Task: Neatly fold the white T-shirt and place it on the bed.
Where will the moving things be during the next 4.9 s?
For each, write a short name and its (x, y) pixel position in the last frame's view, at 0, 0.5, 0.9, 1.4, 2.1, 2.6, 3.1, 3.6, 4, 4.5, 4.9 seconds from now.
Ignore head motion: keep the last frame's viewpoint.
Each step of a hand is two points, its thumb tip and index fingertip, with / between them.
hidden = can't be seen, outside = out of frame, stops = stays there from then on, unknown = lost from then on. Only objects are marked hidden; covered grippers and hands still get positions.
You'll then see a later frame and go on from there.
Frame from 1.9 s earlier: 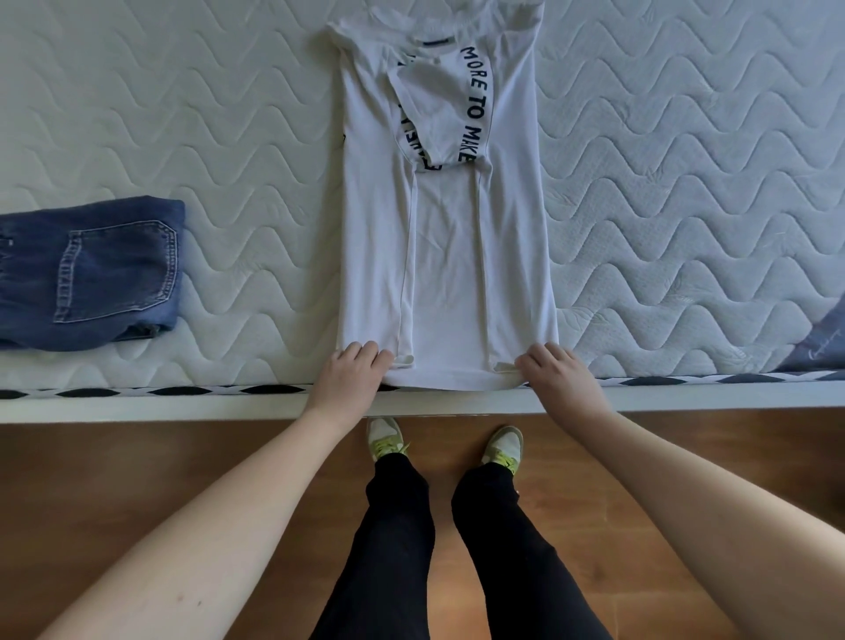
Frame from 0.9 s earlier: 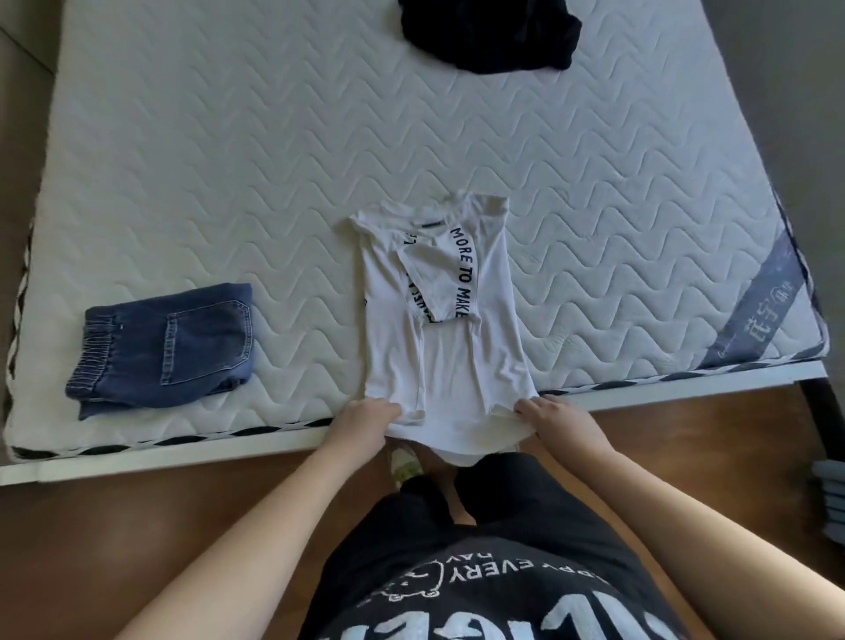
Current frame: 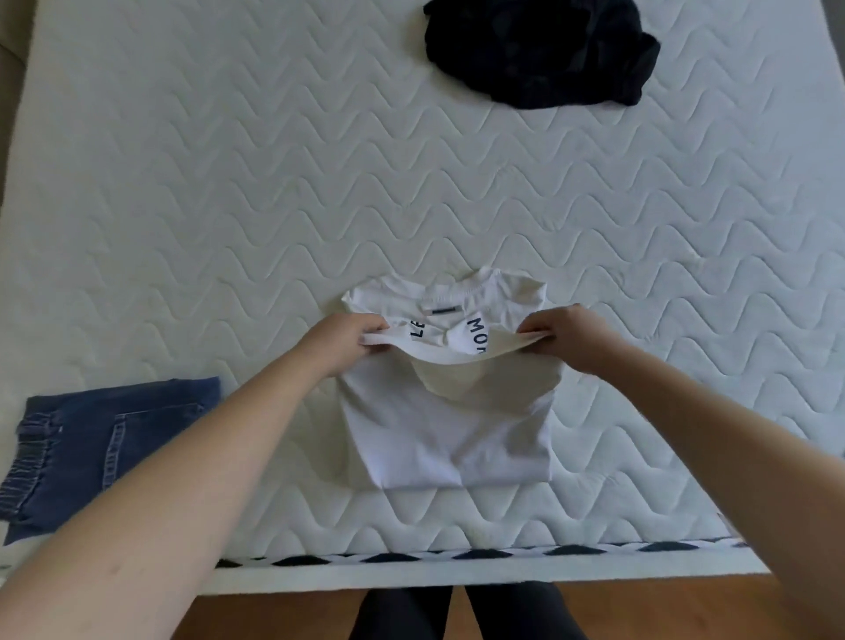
white printed T-shirt: (449, 383) (446, 370) (448, 364) (450, 364) (448, 226) (445, 346) (448, 352) stops
left hand: (385, 345)/(384, 342) (398, 286)/(394, 283) (390, 282)/(382, 267) (388, 305)/(386, 291) (339, 204)/(341, 188) (362, 434)/(374, 421) (362, 379)/(343, 368) (349, 371)/(345, 374) (356, 391)/(351, 396) (365, 402)/(354, 406) (365, 402)/(359, 400)
right hand: (524, 350)/(518, 340) (500, 288)/(498, 282) (487, 280)/(495, 256) (494, 296)/(505, 285) (556, 212)/(540, 219) (519, 463)/(494, 434) (531, 405)/(529, 408) (539, 403)/(534, 402) (527, 418)/(525, 422) (504, 414)/(520, 424) (517, 414)/(518, 427)

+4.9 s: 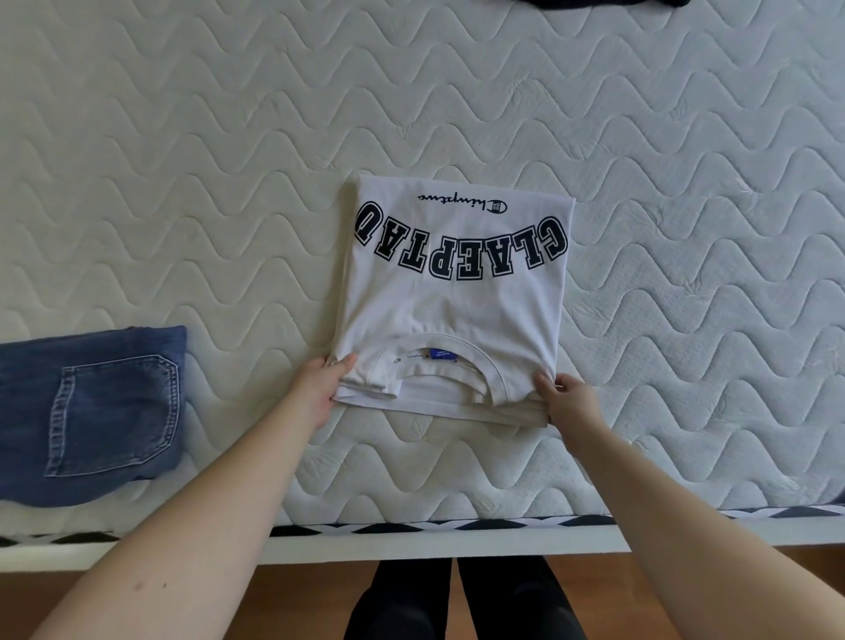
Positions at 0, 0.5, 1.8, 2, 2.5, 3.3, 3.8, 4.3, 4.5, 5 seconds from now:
white printed T-shirt: (456, 301) (438, 316) (417, 318) (417, 318) (419, 314) (240, 225) (220, 209) (217, 215) (216, 216) (204, 218)
left hand: (358, 357)/(351, 356) (328, 356)/(322, 354) (326, 296)/(315, 308) (368, 348)/(360, 351) (366, 361)/(352, 335) (103, 226)/(104, 178) (127, 262)/(110, 258) (114, 296)/(99, 288) (118, 307)/(95, 291) (87, 307)/(79, 285)
right hand: (535, 371)/(534, 385) (502, 400)/(523, 398) (502, 299)/(518, 290) (481, 250)/(495, 248) (485, 257)/(491, 243) (284, 170)/(271, 133) (257, 256)/(287, 261) (275, 293)/(288, 297) (278, 295)/(291, 305) (287, 313)/(299, 314)

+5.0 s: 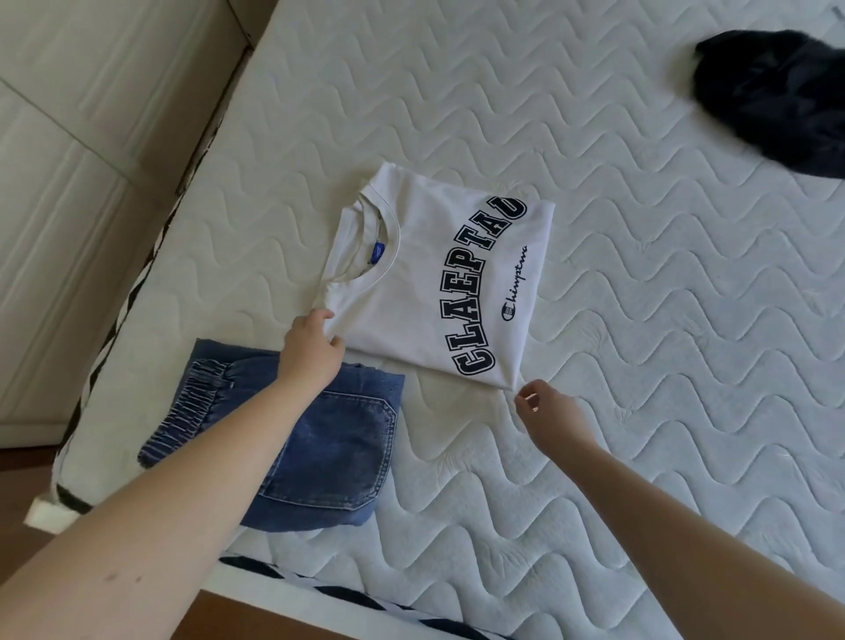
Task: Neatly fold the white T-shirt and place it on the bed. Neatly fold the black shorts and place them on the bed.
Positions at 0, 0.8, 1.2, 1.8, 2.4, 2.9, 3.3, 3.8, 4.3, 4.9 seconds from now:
left hand: (337, 337)/(330, 314) outside unknown
right hand: (519, 395)/(521, 396) outside unknown

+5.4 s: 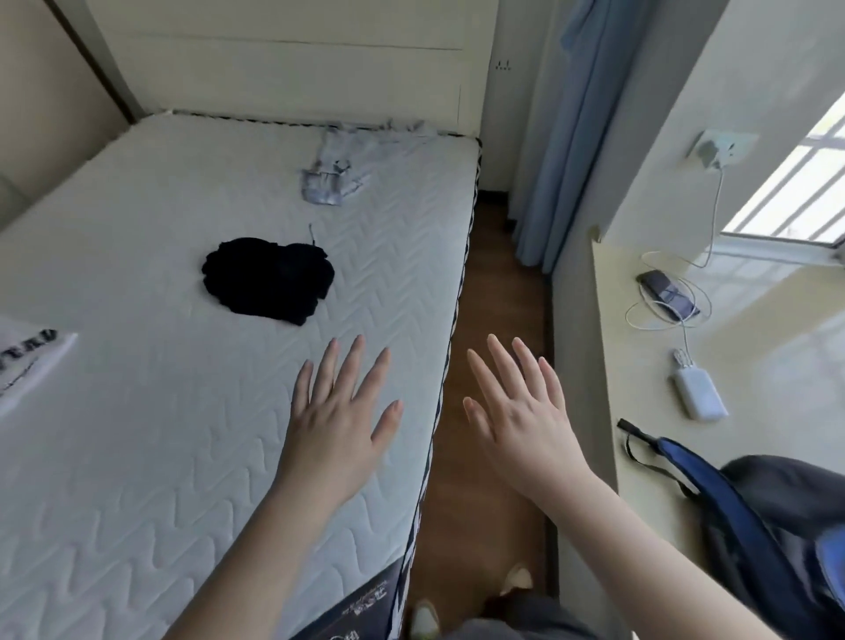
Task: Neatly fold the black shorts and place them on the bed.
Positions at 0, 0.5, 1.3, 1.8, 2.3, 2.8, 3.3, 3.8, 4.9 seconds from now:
black shorts: (268, 278) (268, 278) (268, 278) (268, 278) (268, 278) (275, 283) (332, 306) (313, 282) (304, 349)
left hand: (393, 400)/(382, 352) (419, 284)/(393, 254) (305, 228)/(276, 209) (282, 216)/(255, 204) (296, 269)/(270, 257) (307, 310)/(293, 306) (343, 342)/(337, 348) (314, 301)/(298, 291) (224, 323)/(225, 277)
right hand: (472, 399)/(476, 356) (470, 260)/(460, 235) (347, 210)/(339, 199) (308, 195)/(295, 181) (302, 251)/(285, 235) (319, 275)/(306, 272) (364, 308)/(361, 307) (335, 303)/(321, 298) (293, 308)/(291, 304)

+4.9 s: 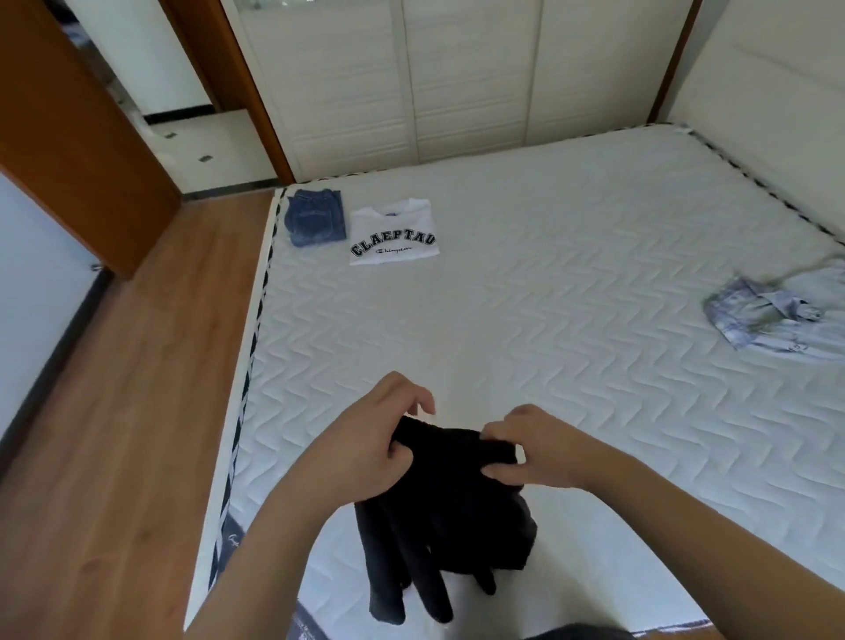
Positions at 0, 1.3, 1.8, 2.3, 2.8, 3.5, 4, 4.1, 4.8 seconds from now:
black shorts: (446, 508) (327, 592) outside (93, 493) (88, 429) (118, 470) (63, 451) (58, 433) (66, 335)
left hand: (393, 442)/(436, 413) (141, 610)/(130, 638) outside outside outside (7, 386)/(39, 374) outside outside (24, 245)/(22, 237)
right hand: (482, 469)/(490, 460) (362, 472)/(361, 472) (159, 514)/(194, 479) (125, 389)/(154, 374) (144, 368)/(157, 360) (137, 472)/(160, 458) (74, 442)/(80, 469) (74, 420)/(89, 436) (106, 330)/(99, 331)

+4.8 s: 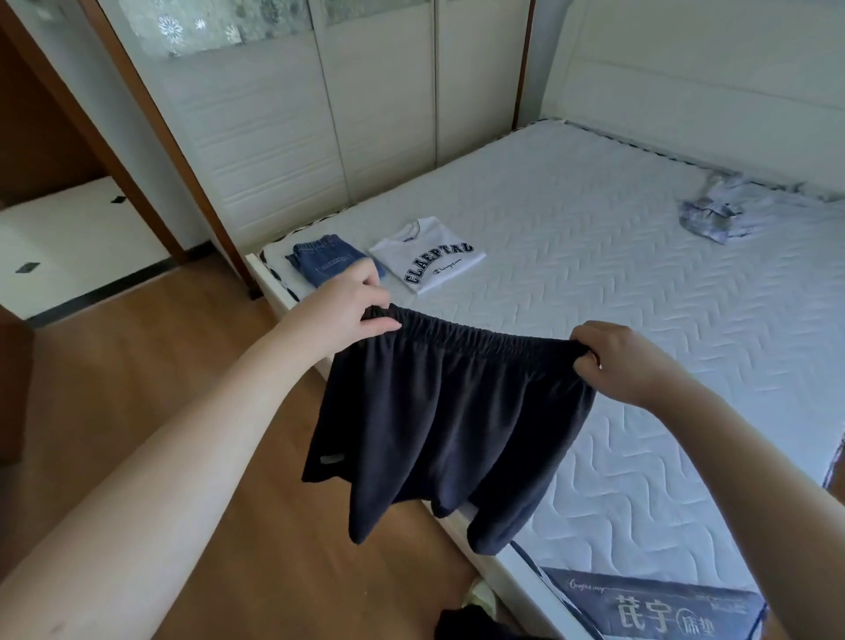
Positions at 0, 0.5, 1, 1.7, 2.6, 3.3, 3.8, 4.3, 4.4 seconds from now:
black shorts: (446, 422) (459, 316) (430, 291) (489, 243) (501, 218) (501, 250) (498, 241) (506, 251) (507, 252)
left hand: (396, 324)/(374, 318) (397, 254)/(383, 235) (400, 238)/(394, 230) (471, 178)/(451, 162) (484, 176)/(510, 175) (500, 206)/(521, 225) (519, 217)/(497, 209) (497, 226)/(530, 236) (498, 232)/(528, 242)
right hand: (590, 360)/(595, 361) (552, 286)/(560, 283) (525, 290)/(511, 283) (601, 248)/(605, 248) (599, 229)/(581, 211) (597, 232)/(568, 218) (606, 237)/(590, 226) (594, 224)/(575, 214) (595, 227)/(576, 216)

